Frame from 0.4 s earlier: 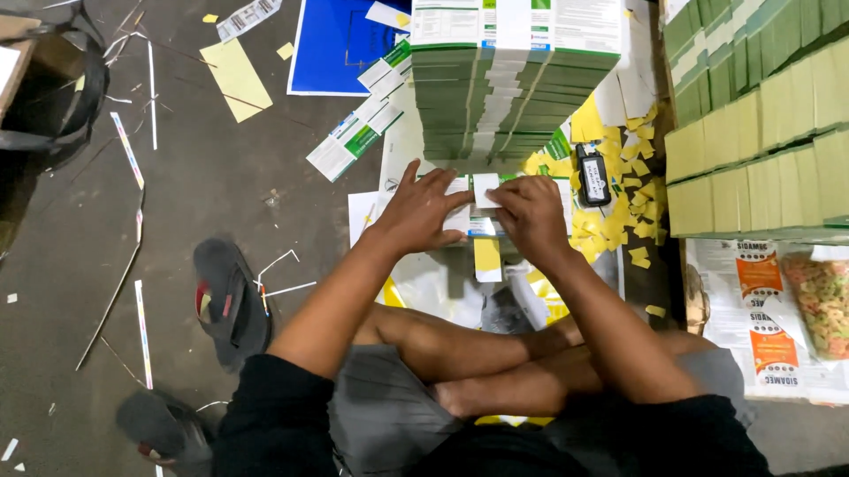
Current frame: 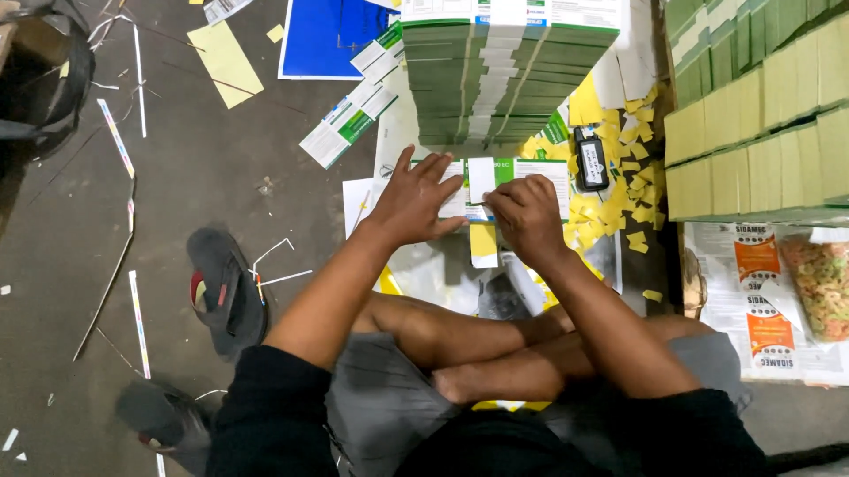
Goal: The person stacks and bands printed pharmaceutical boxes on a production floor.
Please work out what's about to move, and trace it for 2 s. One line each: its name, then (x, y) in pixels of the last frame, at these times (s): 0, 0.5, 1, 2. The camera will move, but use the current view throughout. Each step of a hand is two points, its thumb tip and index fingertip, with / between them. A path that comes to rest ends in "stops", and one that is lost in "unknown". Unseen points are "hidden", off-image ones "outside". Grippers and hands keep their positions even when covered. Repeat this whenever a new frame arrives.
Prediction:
left hand: (462, 224)/(455, 181) (464, 223)/(455, 176) (458, 220)/(466, 182) (446, 210)/(467, 189)
right hand: (491, 207)/(488, 198) (498, 214)/(488, 204) (492, 263)/(486, 226) (478, 202)/(490, 194)

